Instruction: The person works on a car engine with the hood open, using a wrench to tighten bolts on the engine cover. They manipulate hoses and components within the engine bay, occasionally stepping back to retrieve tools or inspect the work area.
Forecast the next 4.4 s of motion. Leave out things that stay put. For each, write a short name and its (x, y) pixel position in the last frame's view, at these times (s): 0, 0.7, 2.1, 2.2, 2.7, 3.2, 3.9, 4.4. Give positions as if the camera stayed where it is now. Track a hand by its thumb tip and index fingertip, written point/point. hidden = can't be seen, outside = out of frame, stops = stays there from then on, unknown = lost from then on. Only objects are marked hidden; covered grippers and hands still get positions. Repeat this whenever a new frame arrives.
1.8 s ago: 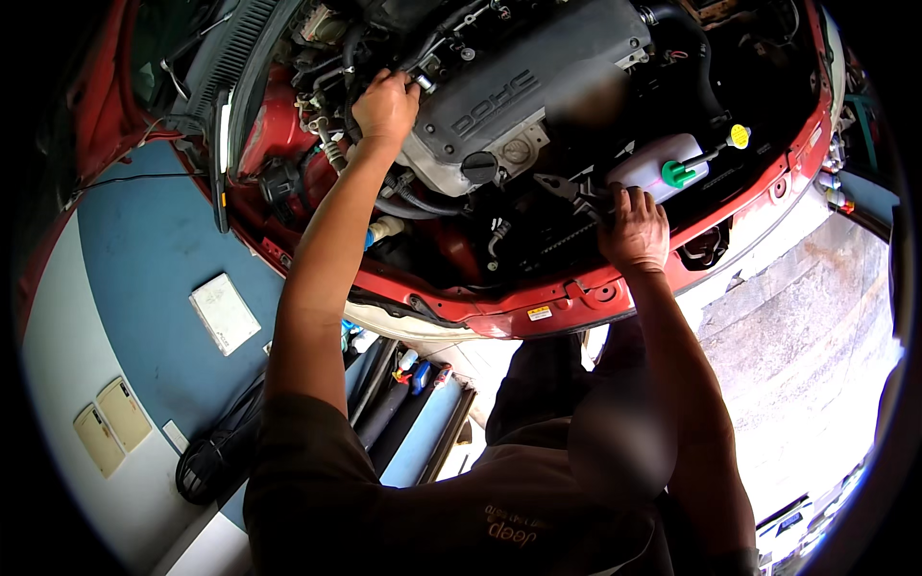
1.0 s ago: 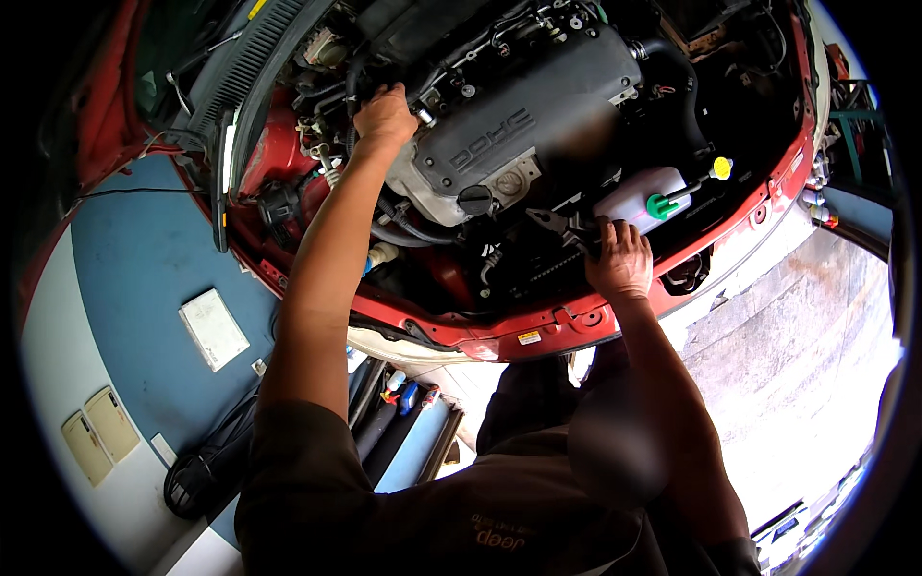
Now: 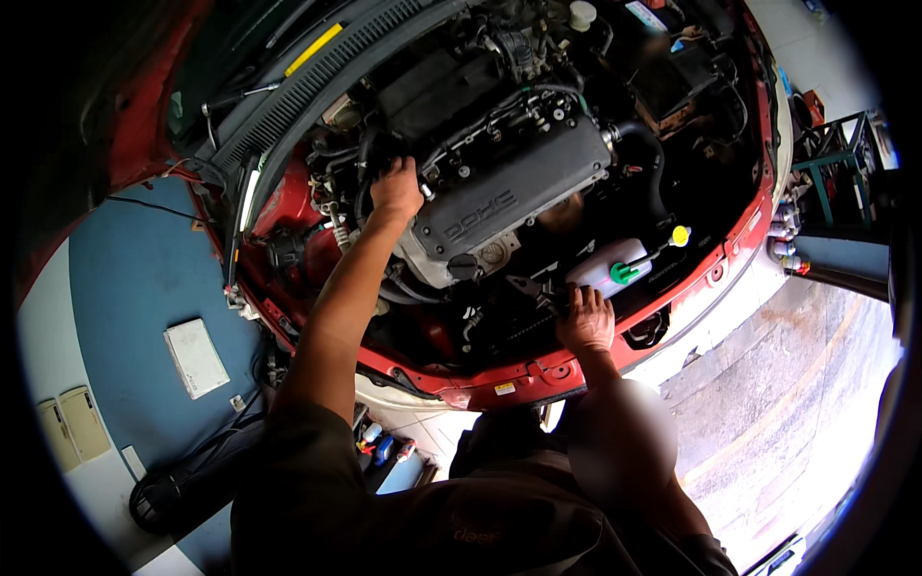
left hand: (411, 188)/(407, 163) (414, 185)/(406, 182) (420, 185)/(413, 175) (419, 184)/(410, 176) (417, 188)/(410, 186) (416, 194)/(409, 184) (407, 199)/(388, 178) (407, 207)/(391, 183)
right hand: (563, 313)/(573, 285) (566, 310)/(578, 279) (572, 304)/(582, 279) (572, 305)/(581, 280) (567, 302)/(577, 282) (567, 310)/(575, 288) (559, 331)/(565, 296) (562, 340)/(567, 301)

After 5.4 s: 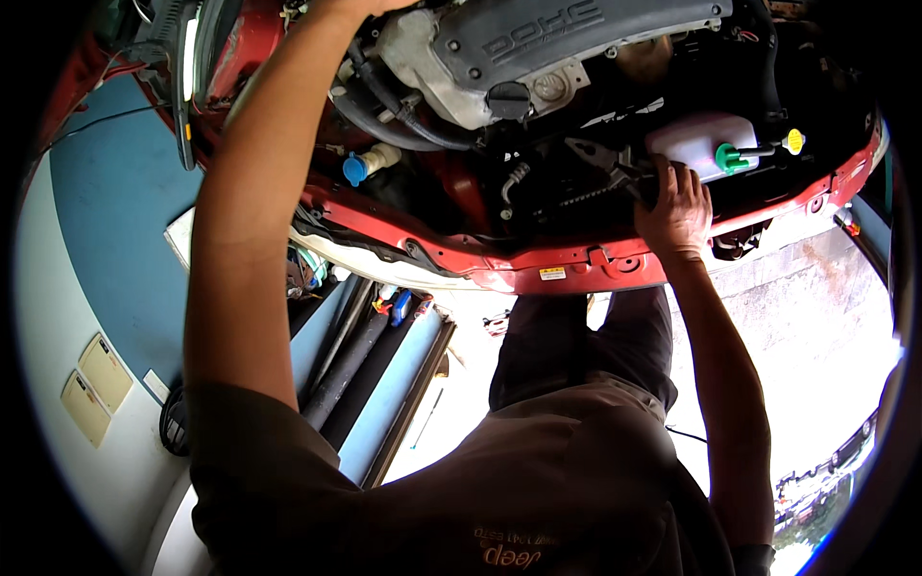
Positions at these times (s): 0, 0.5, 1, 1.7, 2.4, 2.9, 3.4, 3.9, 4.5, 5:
left hand: outside outside outside outside (418, 1)/(395, 4) outside/(412, 2) outside outside/(434, 1) stops

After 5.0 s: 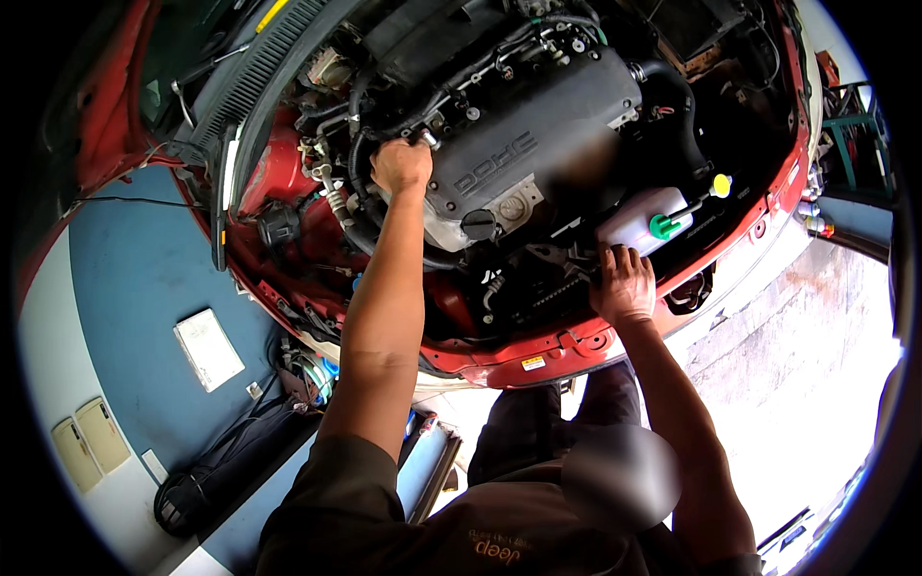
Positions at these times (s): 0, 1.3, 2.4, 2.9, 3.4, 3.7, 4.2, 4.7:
left hand: (422, 135)/(411, 148) (422, 140)/(413, 147) (416, 151)/(406, 156) (416, 146)/(407, 140) (398, 145)/(388, 144) (393, 140)/(399, 138) (396, 137)/(382, 112) (406, 134)/(406, 102)
right hand: (597, 287)/(603, 246) (597, 284)/(604, 245) (592, 283)/(606, 252) (599, 275)/(611, 242) (605, 272)/(607, 237) (608, 269)/(609, 235) (605, 263)/(603, 238) (602, 272)/(605, 243)

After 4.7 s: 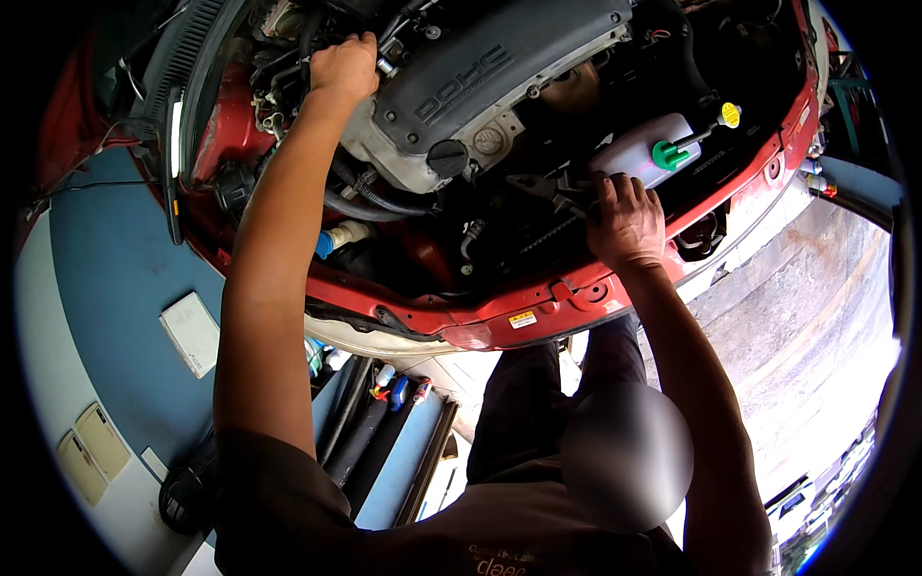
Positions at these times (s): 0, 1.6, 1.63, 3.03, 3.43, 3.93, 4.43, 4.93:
left hand: (367, 70)/(365, 37) (363, 66)/(368, 59) (362, 66)/(365, 59) (364, 67)/(374, 57) (336, 73)/(333, 58) (369, 74)/(360, 69) (382, 70)/(367, 81) (379, 86)/(367, 93)

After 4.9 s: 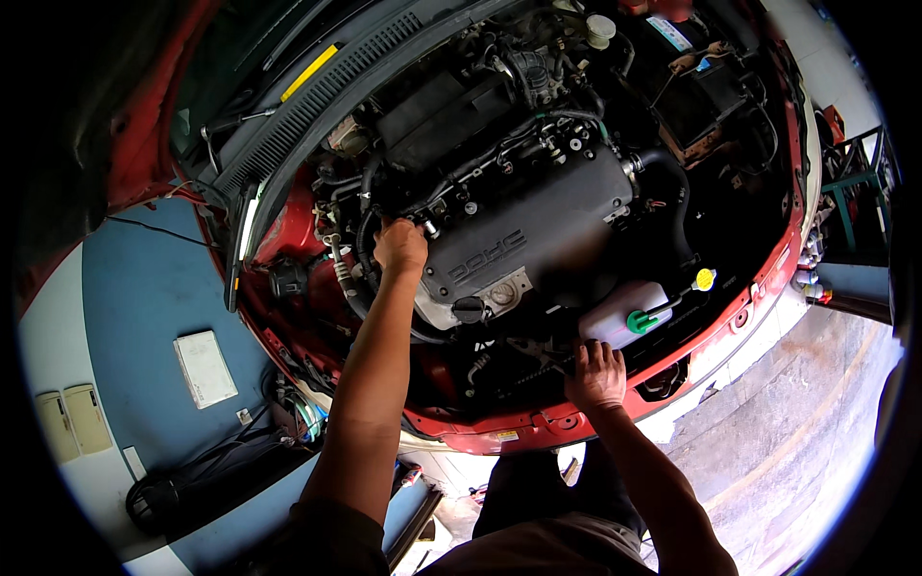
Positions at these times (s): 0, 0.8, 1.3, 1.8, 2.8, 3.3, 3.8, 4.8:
left hand: (421, 227)/(410, 230) (417, 230)/(411, 225) (410, 225)/(406, 226) (417, 219)/(407, 220) (438, 222)/(418, 222) (427, 226)/(408, 224) (415, 234)/(407, 229) (404, 214)/(398, 198)

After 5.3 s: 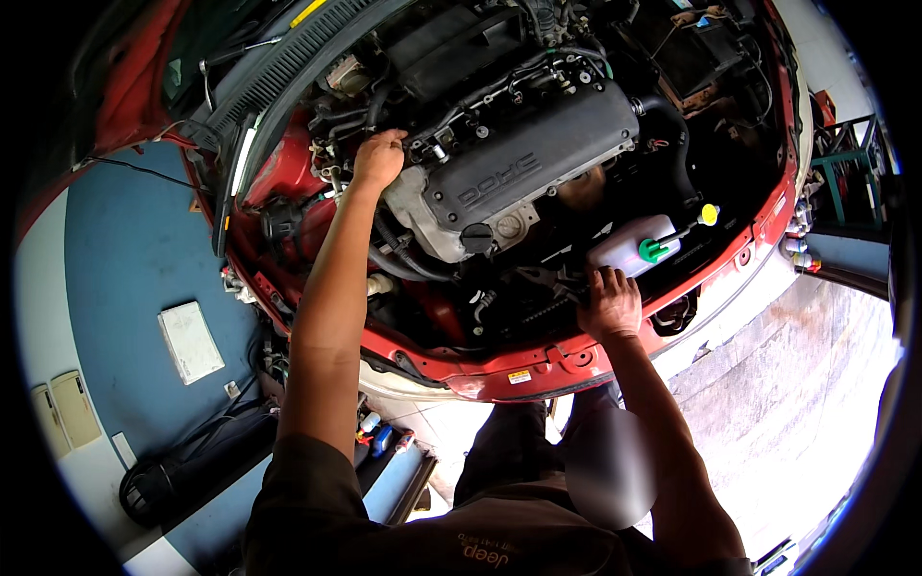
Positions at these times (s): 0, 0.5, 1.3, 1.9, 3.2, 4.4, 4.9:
short black rubber hose: (376, 105) (376, 105) (390, 116) (416, 132) (423, 133) (415, 139) (414, 141)
left hand: (388, 138)/(398, 129) (368, 219)/(365, 206) (398, 100)/(392, 111) (419, 110)/(410, 123) (427, 118)/(419, 128) (393, 92)/(398, 93) (396, 95)/(400, 98)

